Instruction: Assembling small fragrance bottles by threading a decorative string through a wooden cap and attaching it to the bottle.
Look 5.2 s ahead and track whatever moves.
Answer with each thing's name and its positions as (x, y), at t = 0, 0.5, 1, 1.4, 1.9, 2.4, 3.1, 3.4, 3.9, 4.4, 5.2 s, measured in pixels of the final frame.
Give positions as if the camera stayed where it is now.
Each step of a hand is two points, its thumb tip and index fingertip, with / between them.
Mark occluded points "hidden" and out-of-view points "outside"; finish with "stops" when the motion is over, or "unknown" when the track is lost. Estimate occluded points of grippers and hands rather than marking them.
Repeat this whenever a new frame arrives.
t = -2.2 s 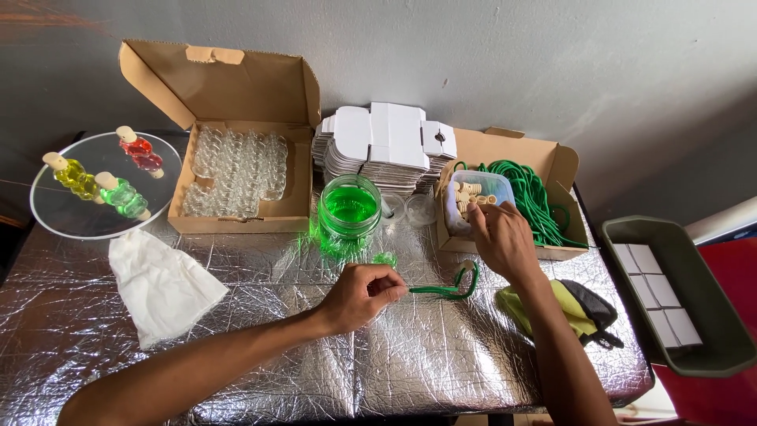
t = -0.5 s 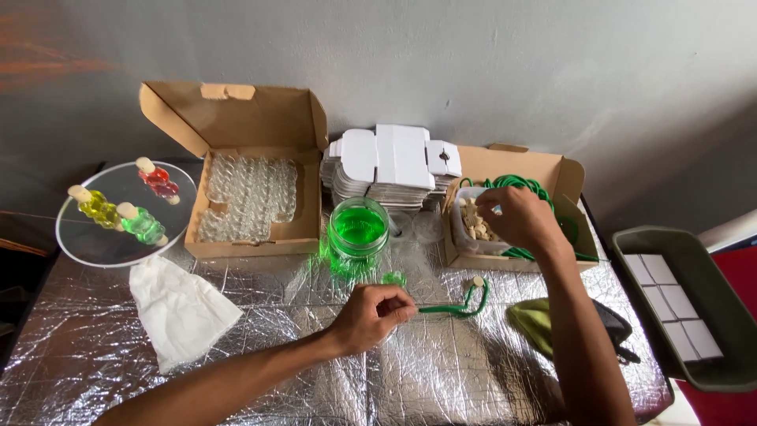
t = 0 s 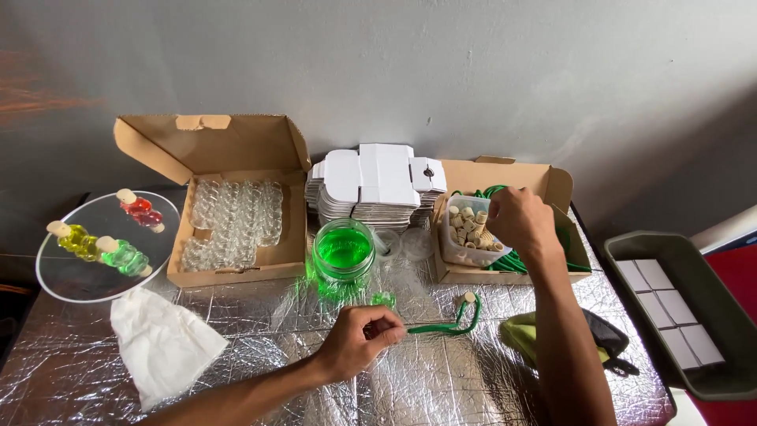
green cord: (450, 329) (456, 337) (458, 334) (462, 328) (462, 324) (465, 325) stops
right hand: (506, 215)/(494, 225) (468, 234)/(464, 241) (463, 225)/(484, 250) (468, 231)/(486, 248) (478, 234)/(496, 237) (469, 229)/(493, 253) (463, 234)/(495, 255) (467, 240)/(505, 250) (488, 259)/(497, 259) (493, 264)/(479, 260) (485, 246)/(476, 251)

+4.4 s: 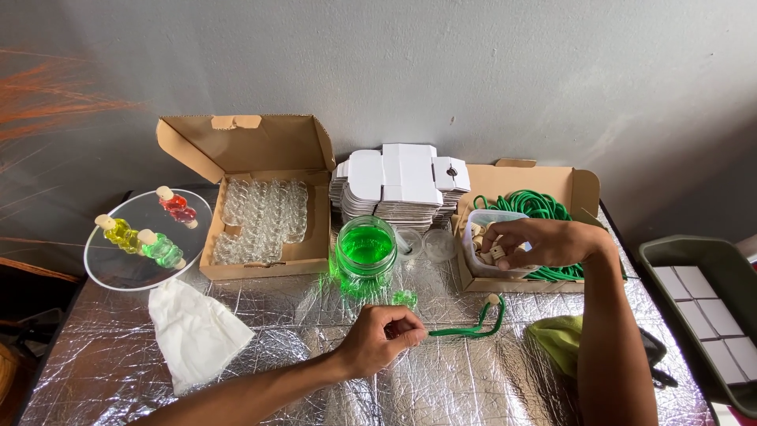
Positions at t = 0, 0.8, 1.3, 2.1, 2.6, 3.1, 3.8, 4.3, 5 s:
right hand: (502, 264)/(488, 260) (494, 245)/(484, 251) (506, 219)/(497, 220) (483, 284)/(498, 269) (469, 285)/(494, 268) (474, 285)/(497, 267) (475, 283)/(496, 267) (486, 264)/(482, 264) (488, 228)/(489, 232)

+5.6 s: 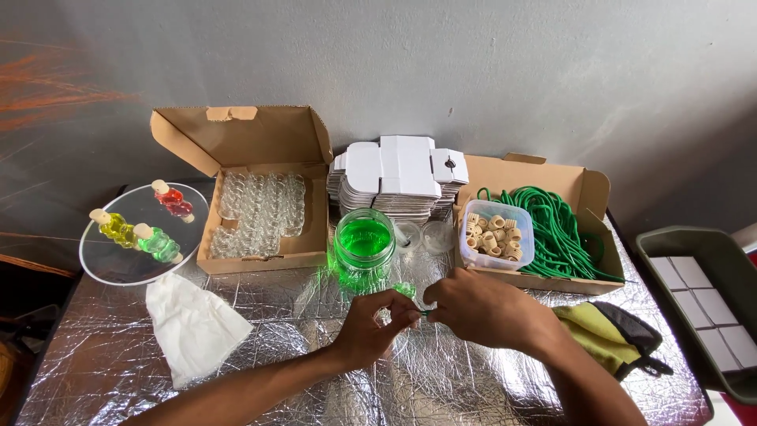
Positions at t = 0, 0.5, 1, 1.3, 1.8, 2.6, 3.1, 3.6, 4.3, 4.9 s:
green cord: (426, 312) (446, 332) (429, 323) (404, 329) (406, 334) (405, 330) (404, 332) (405, 333) (401, 327) (406, 333)
wooden bottle cap: hidden hidden (424, 306) (422, 316) (413, 322) stops
left hand: (419, 316)/(416, 318) (416, 316)/(409, 319) (411, 316)/(412, 288) (403, 307)/(406, 305) (413, 313)/(415, 311) (414, 311)/(416, 312) (414, 314)/(417, 312) (417, 320)/(419, 317) (420, 325)/(423, 327) (414, 319)/(417, 320)
right hand: (430, 313)/(435, 317) (413, 315)/(423, 319) (395, 298)/(380, 296) (404, 301)/(400, 305) (415, 308)/(420, 304) (432, 285)/(413, 295) (426, 309)/(418, 300) (422, 311)/(417, 311) (430, 317)/(421, 315) (430, 303)/(416, 309)

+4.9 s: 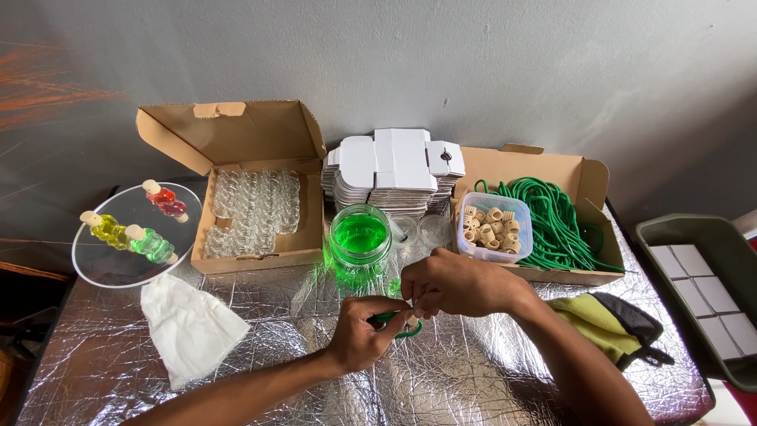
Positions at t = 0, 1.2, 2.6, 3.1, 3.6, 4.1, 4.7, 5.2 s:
green cord: (402, 330) (400, 330) (403, 330) (400, 329) (400, 329) (437, 253) (427, 281) (430, 273)
wooden bottle cap: (412, 319) (411, 316) (415, 315) (417, 312) (418, 313) (388, 325) (400, 293) (401, 292)
left hand: (410, 316)/(414, 317) (405, 309)/(413, 314) (409, 308)/(415, 309) (403, 298)/(404, 301) (395, 292)/(400, 296) (391, 295)/(395, 308) (399, 295)/(404, 304) (411, 305)/(416, 281)
right hand: (426, 299)/(412, 306) (409, 312)/(411, 299) (414, 295)/(412, 302) (403, 291)/(397, 294) (412, 267)/(411, 278) (506, 206)/(496, 219) outside outside

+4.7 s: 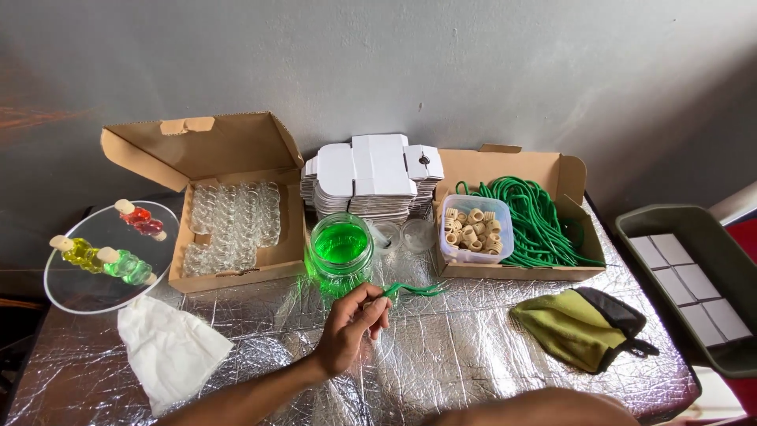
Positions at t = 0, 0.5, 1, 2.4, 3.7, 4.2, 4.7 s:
green cord: (412, 289) (414, 280) (392, 296) (407, 295) (412, 297) (410, 300) (416, 305)
left hand: (384, 304)/(389, 313) (396, 313)/(401, 289) (393, 310)/(403, 307) (385, 306)/(385, 294) (384, 306)/(403, 301) (379, 298)/(395, 293) (384, 304)/(403, 303)
right hand: outside outside (398, 306)/(387, 292) (417, 305)/(418, 294) (426, 302)/(429, 290) (421, 310)/(422, 302) (414, 318)/(408, 302)

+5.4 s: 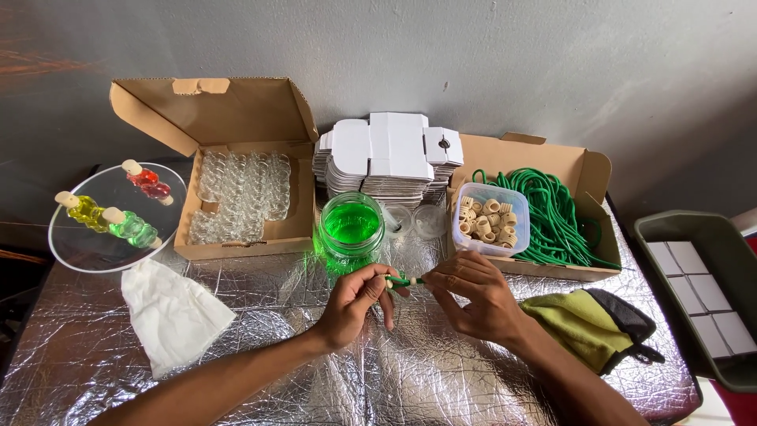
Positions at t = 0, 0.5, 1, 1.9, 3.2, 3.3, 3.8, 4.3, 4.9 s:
green cord: (406, 282) (406, 287) (424, 282) (429, 300) (463, 282) (455, 281) (457, 291) stops
wooden bottle cap: (387, 283) (391, 286) (394, 286) (407, 298) (427, 279) (421, 273) (419, 284) stops
left hand: (386, 279)/(403, 284) (390, 284)/(408, 286) (392, 283)/(407, 285) (398, 296)/(398, 285) (401, 301)/(386, 294) (404, 303)/(387, 288) (400, 296)/(397, 282) (401, 294)/(389, 270) (402, 294)/(402, 273)
right hand: (428, 285)/(421, 283) (416, 295)/(407, 271) (417, 291)/(418, 290) (406, 318)/(398, 283) (427, 280)/(416, 267) (425, 282)/(416, 267) (419, 295)/(408, 279) (419, 295)/(411, 278) (422, 298)/(415, 268)

